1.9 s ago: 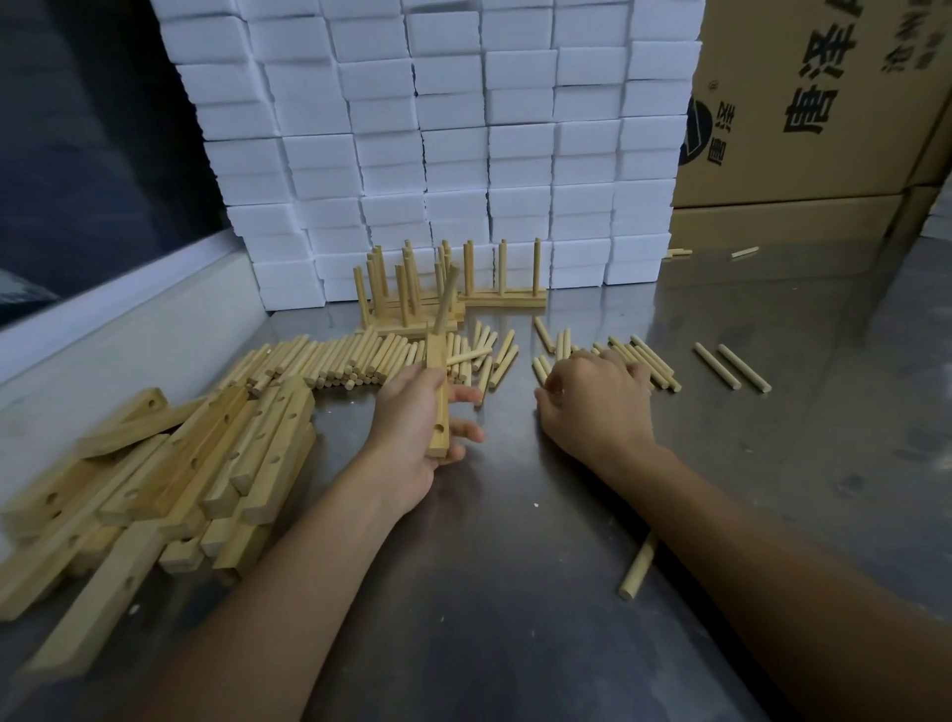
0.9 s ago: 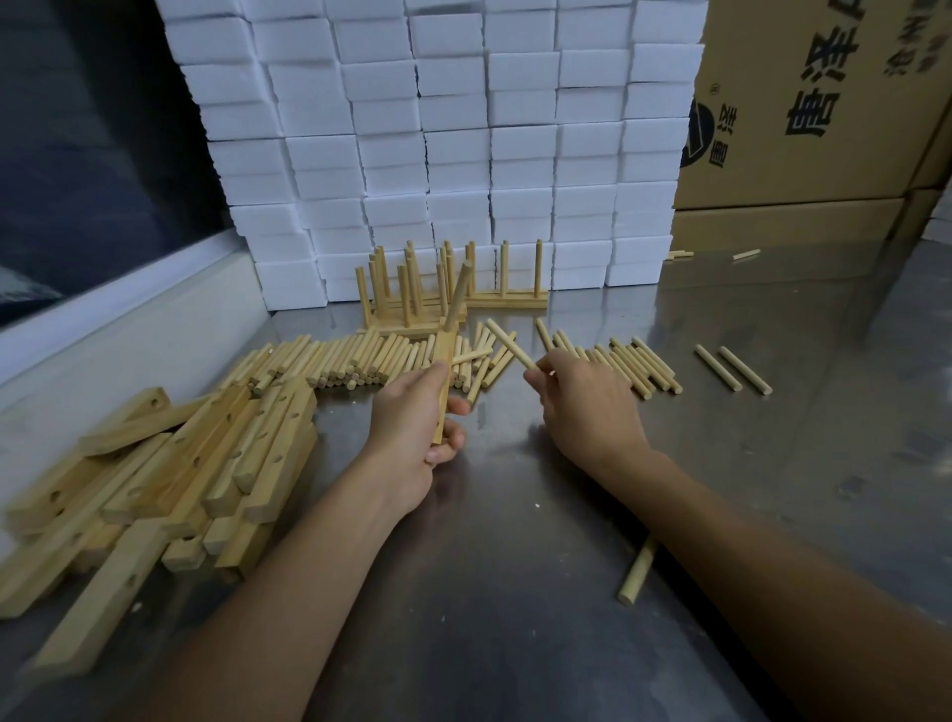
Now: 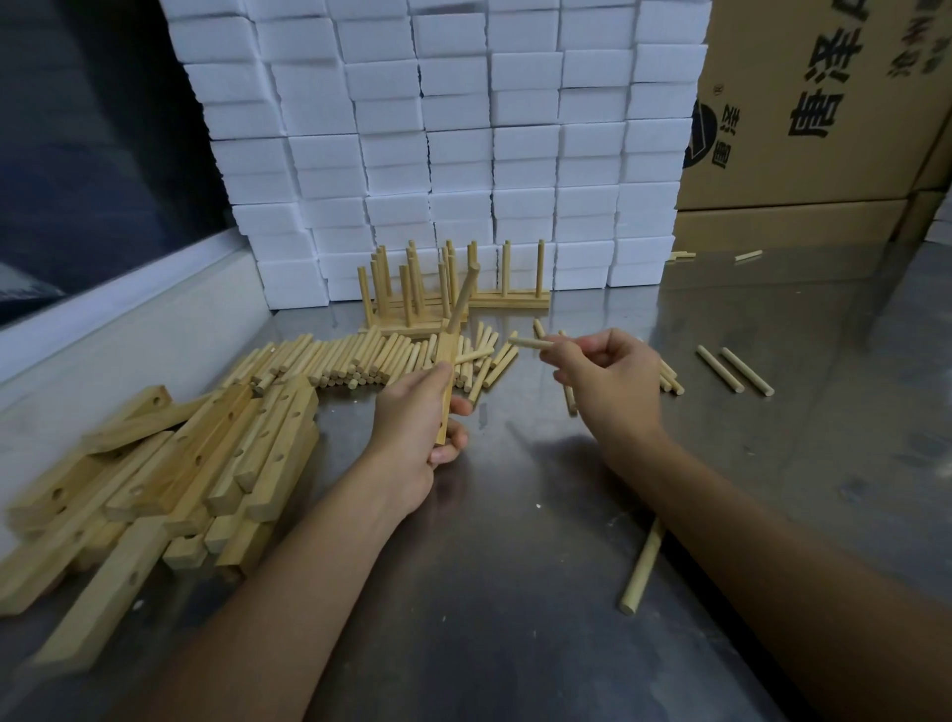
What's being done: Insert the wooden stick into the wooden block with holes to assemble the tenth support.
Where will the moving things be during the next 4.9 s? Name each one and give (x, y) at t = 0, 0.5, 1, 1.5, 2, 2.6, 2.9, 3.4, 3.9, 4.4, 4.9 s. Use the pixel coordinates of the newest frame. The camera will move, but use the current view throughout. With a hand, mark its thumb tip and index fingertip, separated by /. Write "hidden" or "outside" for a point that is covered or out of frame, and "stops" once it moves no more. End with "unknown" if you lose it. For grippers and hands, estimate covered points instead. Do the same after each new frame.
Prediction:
wooden stick: (544, 345) (506, 351) (494, 358) (493, 355) (496, 358) (472, 342) (476, 346) (473, 342) (464, 327) (473, 334) (465, 332)
wooden stick: hidden hidden hidden hidden hidden hidden (570, 374) (557, 372) (551, 362) (558, 351) (542, 352)
left hand: (447, 367)/(458, 377) (460, 377)/(473, 382) (461, 384)/(475, 382) (467, 383)/(482, 379) (468, 387)/(483, 382) (452, 380)/(473, 384) (452, 382)/(469, 387) (449, 391)/(466, 386) (449, 376)/(469, 370) (448, 383)/(468, 375) (443, 383)/(464, 374)
right hand: (555, 343)/(562, 352) (545, 332)/(541, 339) (530, 337)/(535, 346) (504, 342)/(506, 330) (503, 348)/(505, 347) (501, 366)/(500, 366) (542, 392)/(565, 384) (563, 393)/(554, 366) (545, 362)/(532, 337) (540, 334)/(529, 348) (526, 357)/(516, 348)

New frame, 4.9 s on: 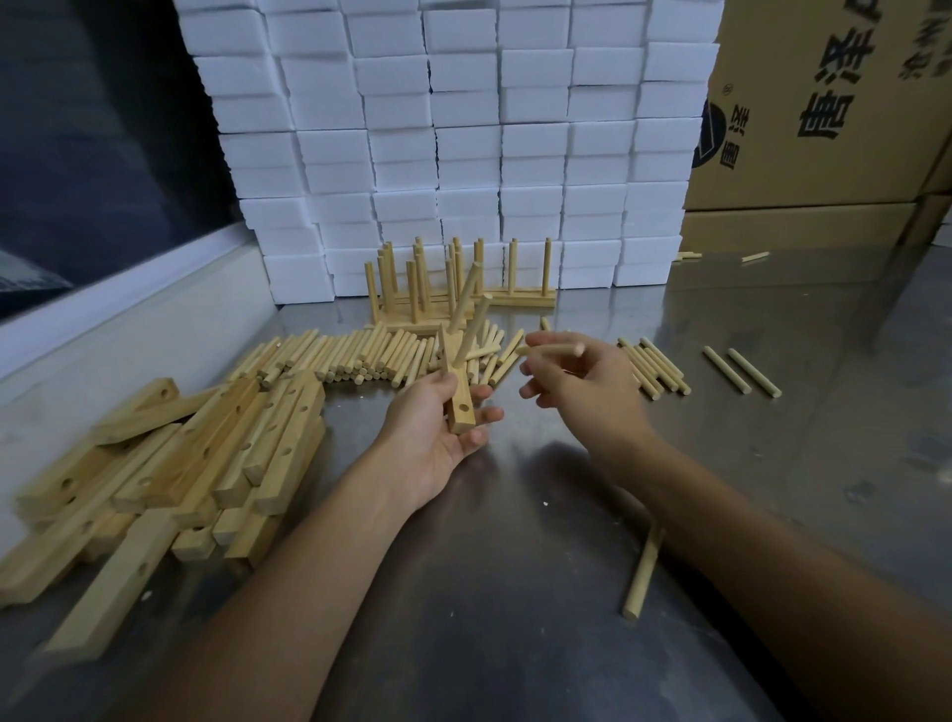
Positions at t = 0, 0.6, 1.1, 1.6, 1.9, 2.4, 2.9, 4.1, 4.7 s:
wooden block with holes: (458, 378) (457, 378) (455, 379) (461, 378) (462, 378) (463, 380) (474, 382) (523, 301) (508, 296)
wooden stick: (473, 329) (468, 329) (467, 331) (474, 334) (475, 334) (476, 333) (481, 334) (527, 274) (515, 268)
wooden stick: (550, 350) (498, 375) (485, 380) (483, 378) (481, 377) (496, 369) (546, 337) (563, 274) (549, 266)
left hand: (450, 379)/(472, 371) (451, 379)/(481, 370) (452, 380)/(484, 371) (451, 385)/(472, 370) (453, 385)/(472, 375) (465, 384)/(485, 371) (461, 371)/(463, 366) (453, 391)/(450, 394) (453, 392)/(450, 394)
right hand: (534, 354)/(524, 346) (483, 385)/(476, 390) (470, 390)/(471, 398) (462, 390)/(472, 408) (462, 399)/(462, 400) (473, 388)/(471, 394) (518, 360)/(514, 350) (565, 303)/(566, 305) (558, 309)/(545, 304)

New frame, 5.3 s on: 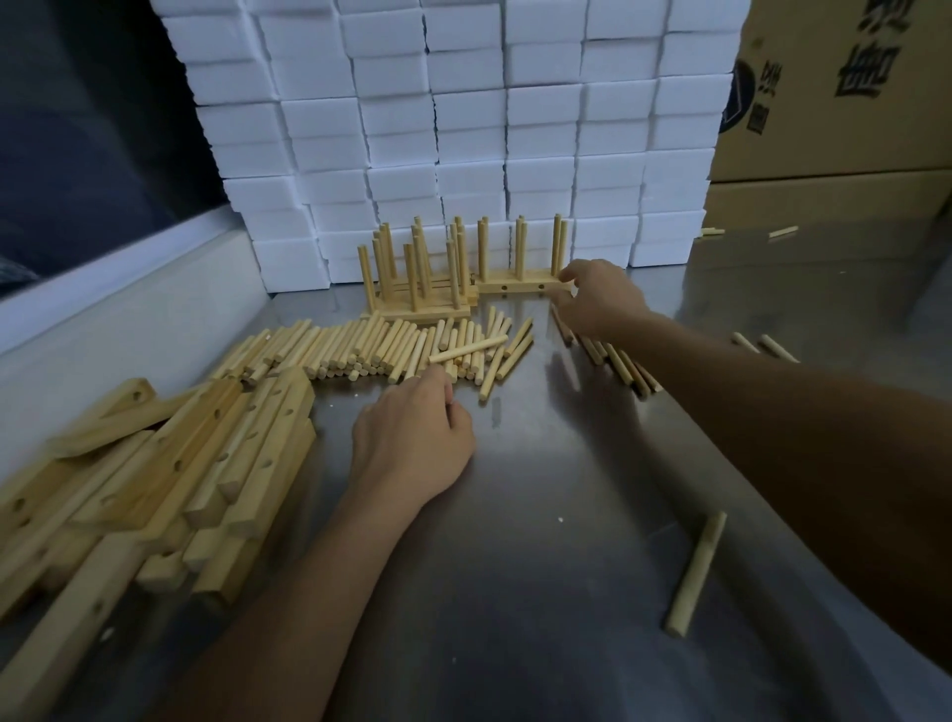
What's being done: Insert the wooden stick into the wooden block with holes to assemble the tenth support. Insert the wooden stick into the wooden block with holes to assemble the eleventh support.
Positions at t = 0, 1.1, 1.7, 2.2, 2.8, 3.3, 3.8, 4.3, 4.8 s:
wooden block with holes: (272, 453) (278, 459) (386, 444) (423, 422) (419, 413) (420, 397) (424, 400) (428, 398) (439, 399)
wooden stick: (515, 357) (515, 357) (515, 357) (515, 357) (515, 357) (517, 353) (526, 389) (521, 351) (525, 340)
left hand: (450, 394)/(447, 400) (339, 395)/(352, 380) (410, 388)/(417, 362) (444, 349)/(431, 345) (406, 335)/(441, 372) (409, 354)/(431, 359) (427, 337)/(447, 367) (435, 337)/(447, 369) (449, 339)/(459, 365)
right hand: (554, 284)/(560, 270) (584, 330)/(576, 326) (581, 331)/(573, 326) (582, 332)/(572, 326) (552, 350)/(543, 340) (476, 390)/(475, 371) (497, 389)/(508, 388) (534, 379)/(532, 358) (514, 323)/(525, 365)

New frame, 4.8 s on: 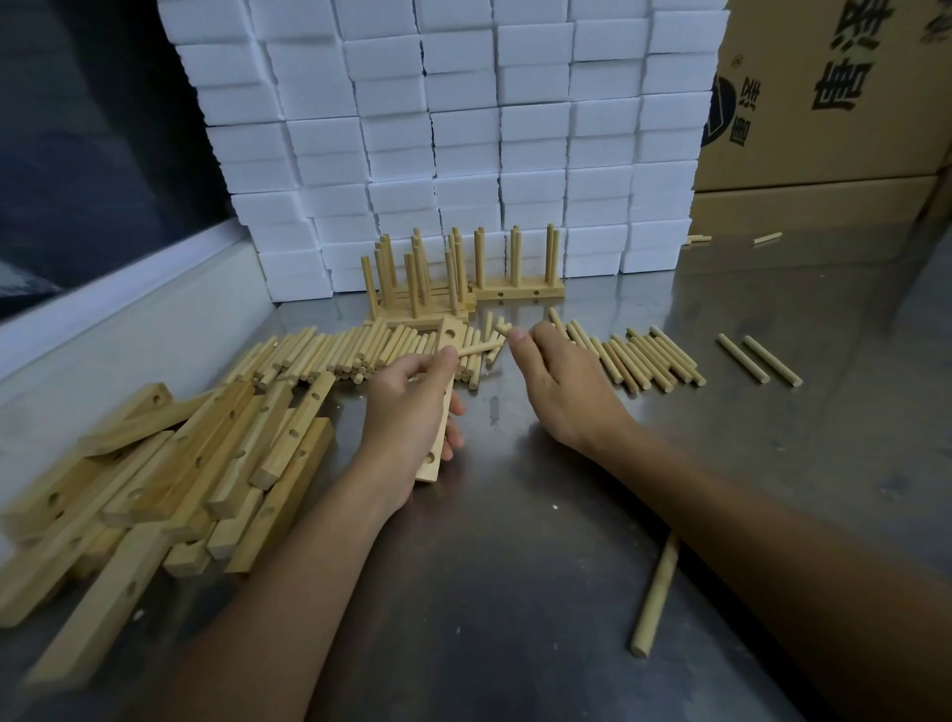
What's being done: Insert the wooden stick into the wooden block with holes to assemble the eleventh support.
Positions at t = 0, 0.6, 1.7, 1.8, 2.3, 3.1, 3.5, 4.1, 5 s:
wooden block with holes: (440, 397) (452, 385) (454, 385) (458, 381) (460, 386) (447, 398) (445, 400) (434, 387) (442, 373)
wooden stick: (521, 342) (517, 351) (514, 357) (516, 354) (515, 360) (471, 305) (470, 305) (423, 293) (443, 283)
left hand: (449, 342)/(459, 366) (480, 354)/(484, 370) (479, 365)/(468, 360) (481, 362)/(471, 357) (480, 373)/(469, 376) (456, 366)/(475, 378) (457, 367)/(476, 380) (429, 371)/(452, 364) (464, 381)/(467, 358)
right hand: (509, 327)/(521, 366) (496, 338)/(529, 374) (506, 350)/(507, 373) (506, 349)/(508, 361) (517, 345)/(500, 381) (555, 340)/(551, 335) (560, 372)/(579, 380) (563, 340)/(569, 334) (581, 310)/(583, 316)

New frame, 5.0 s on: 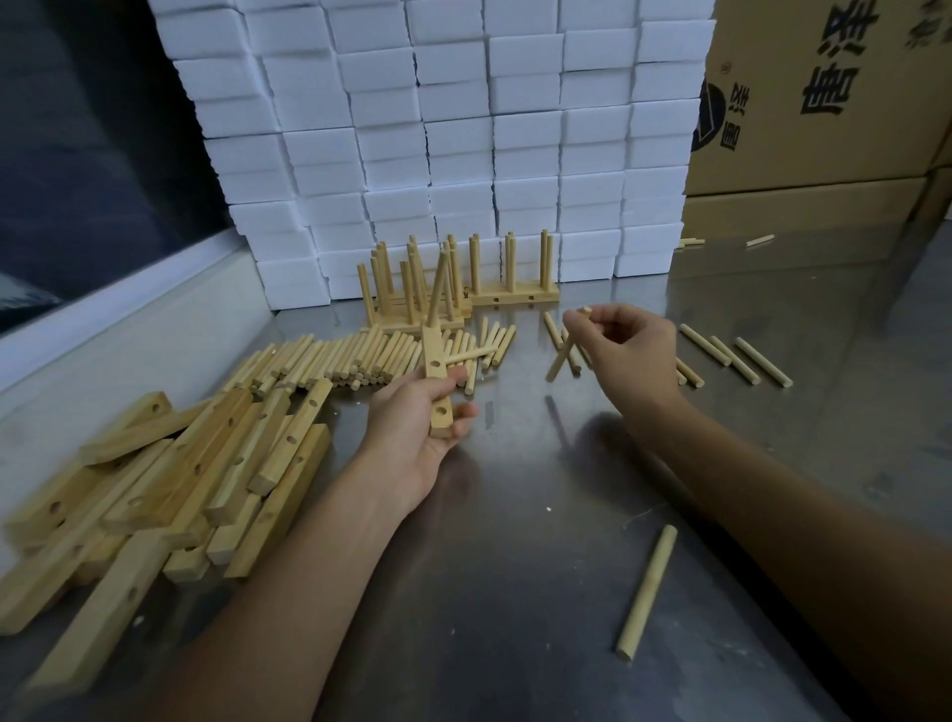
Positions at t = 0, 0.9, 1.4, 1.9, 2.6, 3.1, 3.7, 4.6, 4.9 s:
wooden block with holes: (437, 378) (443, 368) (456, 368) (457, 370) (470, 370) (481, 381) (478, 386) (461, 383) (453, 380)
wooden stick: (437, 290) (453, 281) (478, 284) (490, 295) (517, 302) (514, 296) (476, 296) (450, 298) (435, 300)
wooden stick: (567, 347) (525, 339) (510, 348) (492, 365) (513, 346) (510, 330) (497, 329) (474, 324) (461, 321)
left hand: (459, 386)/(461, 364) (454, 374)/(464, 370) (463, 376)/(478, 371) (472, 378)/(479, 383) (475, 381)/(486, 381) (472, 368)/(497, 374) (474, 386)/(494, 382) (459, 377)/(474, 380) (454, 375)/(474, 379)
right hand: (573, 315)/(575, 320) (516, 333)/(505, 336) (506, 347)/(495, 345) (482, 368)/(470, 358) (484, 354)/(487, 358) (489, 339)/(489, 341) (479, 350)/(481, 361) (541, 378)/(564, 395) (568, 383)/(567, 372)

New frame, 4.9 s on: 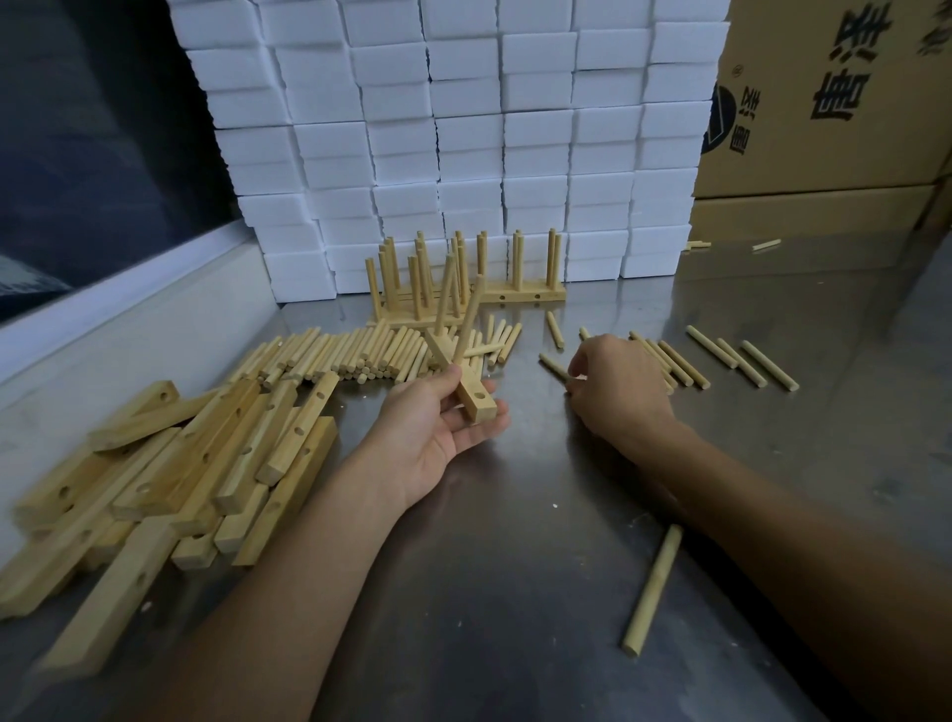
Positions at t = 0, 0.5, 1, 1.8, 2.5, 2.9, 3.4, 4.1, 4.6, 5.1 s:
wooden block with holes: (461, 375) (461, 374) (462, 375) (461, 377) (457, 377) (459, 379) (446, 368) (542, 307) (526, 299) (516, 301)
wooden stick: (445, 295) (443, 292) (445, 293) (440, 292) (438, 294) (440, 295) (418, 287) (506, 263) (491, 271) (482, 269)
wooden stick: (470, 317) (468, 317) (470, 320) (469, 320) (468, 320) (469, 325) (460, 317) (549, 268) (530, 270) (519, 266)
wooden stick: (561, 374) (547, 345) (539, 334) (515, 353) (495, 351) (496, 356) (498, 349) (594, 270) (569, 265) (557, 263)
left hand: (462, 371)/(481, 375) (460, 370)/(479, 376) (461, 370)/(478, 375) (462, 375)/(479, 372) (459, 379)/(481, 371) (460, 379)/(482, 370) (460, 371)/(466, 369) (451, 390)/(448, 396) stops
right hand: (574, 382)/(574, 371) (546, 395)/(540, 340) (539, 336)/(529, 309) (502, 347)/(498, 367) (474, 360)/(492, 375) (472, 364)/(492, 379) (465, 393)/(478, 387) (598, 313)/(589, 313) (580, 291)/(573, 289) (565, 296)/(557, 291)

